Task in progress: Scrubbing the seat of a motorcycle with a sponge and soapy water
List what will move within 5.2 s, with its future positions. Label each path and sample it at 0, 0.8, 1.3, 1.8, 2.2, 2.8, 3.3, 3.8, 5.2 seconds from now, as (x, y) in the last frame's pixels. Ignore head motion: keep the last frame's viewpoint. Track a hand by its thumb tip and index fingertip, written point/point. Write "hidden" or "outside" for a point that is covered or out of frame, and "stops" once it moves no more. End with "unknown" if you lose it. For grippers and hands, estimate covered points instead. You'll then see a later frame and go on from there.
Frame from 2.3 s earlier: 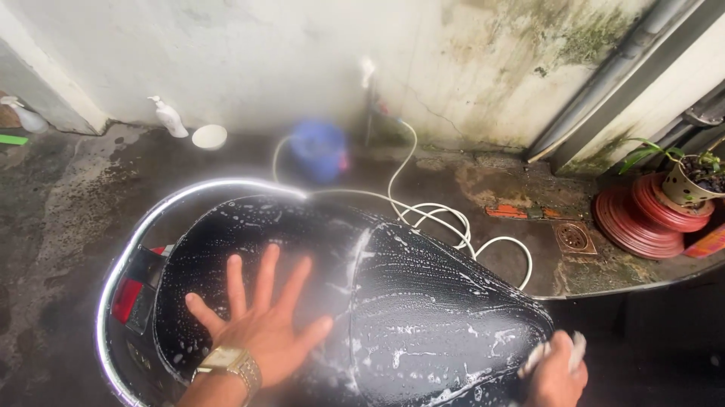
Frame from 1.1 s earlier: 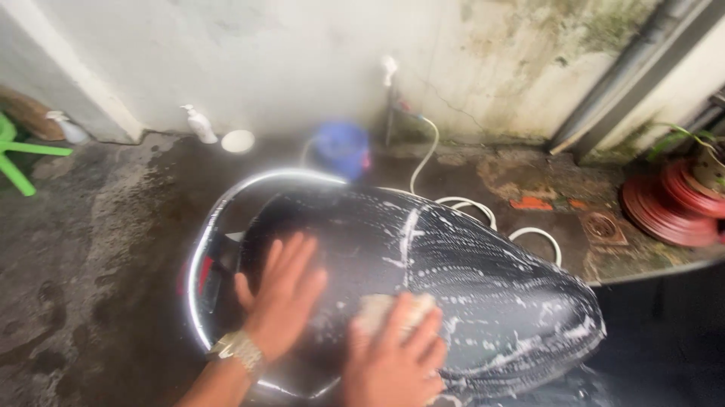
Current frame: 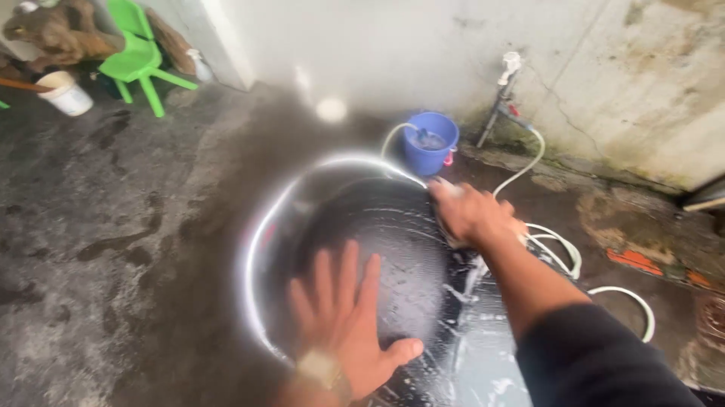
soapy off-white sponge: (467, 217) (644, 379) (543, 364) outside outside (574, 341) (655, 378) (687, 405) outside
left hand: (419, 345)/(371, 258) (471, 401)/(446, 259) (453, 405)/(443, 260) (476, 371)/(448, 255) (472, 380)/(447, 260) (476, 383)/(447, 258) unknown
right hand: (432, 183)/(457, 196) (588, 338)/(632, 323) (511, 381)/(530, 335) outside (613, 389)/(653, 383) (537, 353)/(578, 306) (554, 361)/(577, 319) (555, 369)/(577, 331) outside

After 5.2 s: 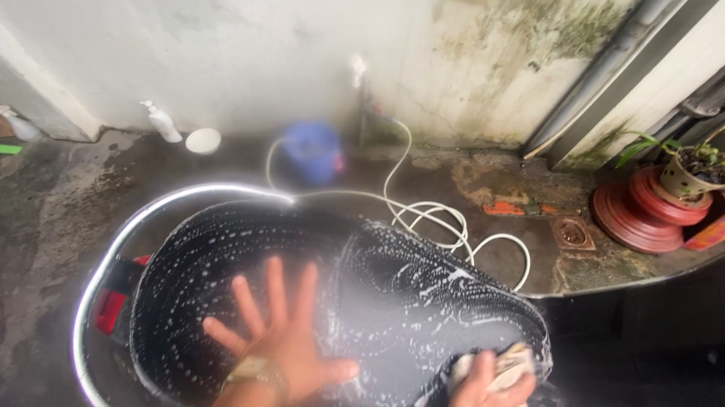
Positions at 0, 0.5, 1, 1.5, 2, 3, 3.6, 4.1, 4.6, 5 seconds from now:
soapy off-white sponge: (494, 371) (513, 319) (451, 278) (373, 272) (329, 228) (181, 217) (191, 234) (305, 236) (347, 240) (362, 248)
left hand: (361, 366)/(319, 261) (358, 364)/(312, 257) (360, 369)/(314, 257) (354, 372)/(312, 259) (345, 370)/(309, 265) (257, 336)/(223, 329) (347, 334)/(313, 270) (356, 375)/(311, 278) (353, 371)/(306, 282) (356, 375)/(305, 281)
right hand: (485, 352)/(500, 338) (489, 313)/(518, 309) (437, 263)/(459, 260) (370, 247)/(391, 224) (312, 225)/(325, 205) (157, 258)/(168, 206) (159, 252)/(205, 210) (289, 271)/(304, 202) (317, 245)/(339, 207) (346, 266)/(364, 228)

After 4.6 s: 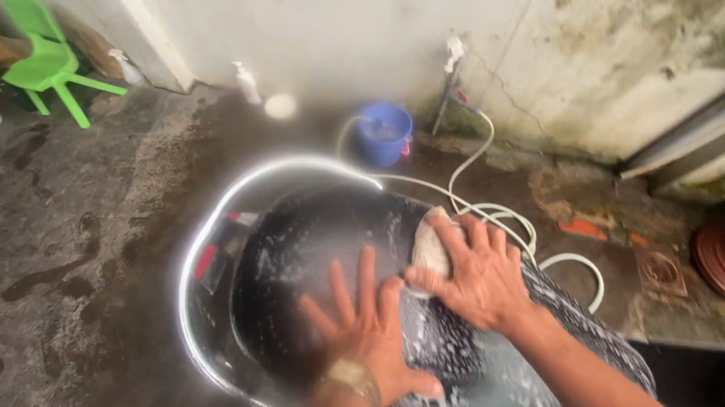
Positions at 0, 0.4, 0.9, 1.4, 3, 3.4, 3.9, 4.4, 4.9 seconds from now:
soapy off-white sponge: (435, 249) (450, 261) (511, 286) (501, 331) outside (435, 391) outside (262, 327) (337, 319)
left hand: (427, 392)/(386, 283) (429, 397)/(384, 283) (433, 393)/(393, 273) (431, 395)/(392, 272) (436, 401)/(400, 271) (410, 337)/(399, 277) (303, 304)/(310, 264) (188, 266)/(217, 233) (286, 302)/(284, 252)
right hand: (406, 249)/(429, 211) (432, 277)/(453, 239) (501, 270)/(524, 258) (484, 324)/(509, 295) (498, 403)/(538, 405) (406, 377)/(435, 358) outside (212, 325)/(201, 292) (296, 326)/(328, 285)

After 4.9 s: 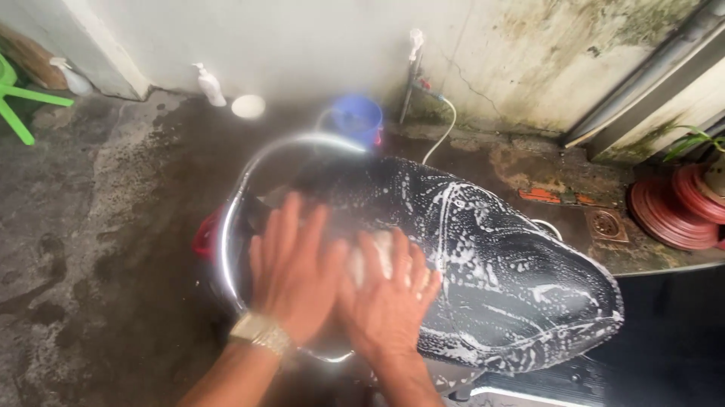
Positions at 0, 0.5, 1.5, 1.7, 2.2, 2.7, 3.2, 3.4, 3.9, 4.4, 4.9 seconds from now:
soapy off-white sponge: (376, 260) (478, 292) (537, 258) (514, 241) (495, 216) (442, 178) (347, 162) (352, 149) (558, 227) (601, 271) (565, 353)
left hand: (338, 245)/(323, 207) (413, 281)/(376, 213) (453, 261)/(370, 197) (449, 262)/(367, 197) (452, 257)/(386, 196) (442, 289)/(389, 192) (439, 274)/(384, 211) (435, 288)/(388, 205) (447, 278)/(382, 198) stops
right hand: (343, 269)/(362, 235) (453, 288)/(470, 264) (516, 248)/(528, 229) (492, 237)/(503, 219) (468, 213)/(479, 199) (419, 186)/(426, 169) (310, 160)/(318, 156) (316, 145)/(328, 149) (538, 211)/(553, 237) (550, 267)/(572, 257) (622, 275)/(630, 283)

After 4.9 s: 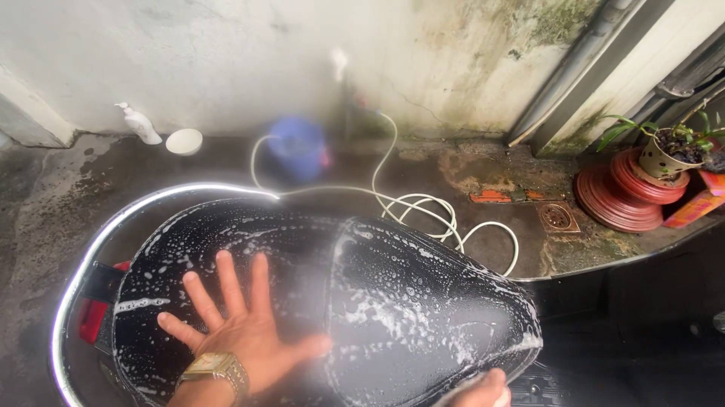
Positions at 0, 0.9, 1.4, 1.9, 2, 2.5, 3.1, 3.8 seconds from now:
soapy off-white sponge: (487, 393) (476, 303) (386, 287) (391, 239) (404, 263) (474, 262) (534, 329) (373, 316)
left hand: (333, 345)/(256, 257) (324, 373)/(263, 259) (323, 386)/(269, 259) (316, 380)/(267, 255) (315, 382)/(268, 257) (312, 381)/(269, 255) (316, 383)/(267, 256) (318, 378)/(266, 260)
right hand: (532, 299)/(545, 304) (424, 296)/(450, 280) (361, 286)/(379, 259) (361, 246)/(381, 227) (364, 256)/(386, 237) (435, 249)/(457, 251) (481, 305)/(507, 294) (340, 315)/(358, 286)

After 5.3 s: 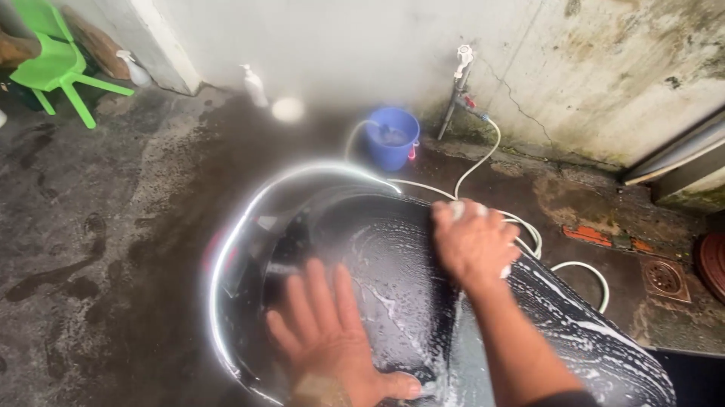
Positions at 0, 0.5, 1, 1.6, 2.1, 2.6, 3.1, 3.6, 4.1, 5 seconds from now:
soapy off-white sponge: (471, 219) (431, 257) (543, 334) (526, 386) outside (482, 344) (429, 312) (376, 280) (464, 259) (371, 277)
left hand: (416, 392)/(334, 269) (412, 397)/(329, 267) (413, 395)/(328, 264) (415, 395)/(326, 264) (416, 393)/(328, 263) outside/(328, 268) (419, 356)/(410, 282) (404, 293)/(373, 233) (476, 273)/(477, 239) (397, 294)/(383, 261)
right hand: (436, 203)/(458, 213) (420, 257)/(430, 232) (522, 330)/(536, 306) (494, 392)/(514, 356) outside (433, 338)/(463, 310) (439, 303)/(439, 263) unknown

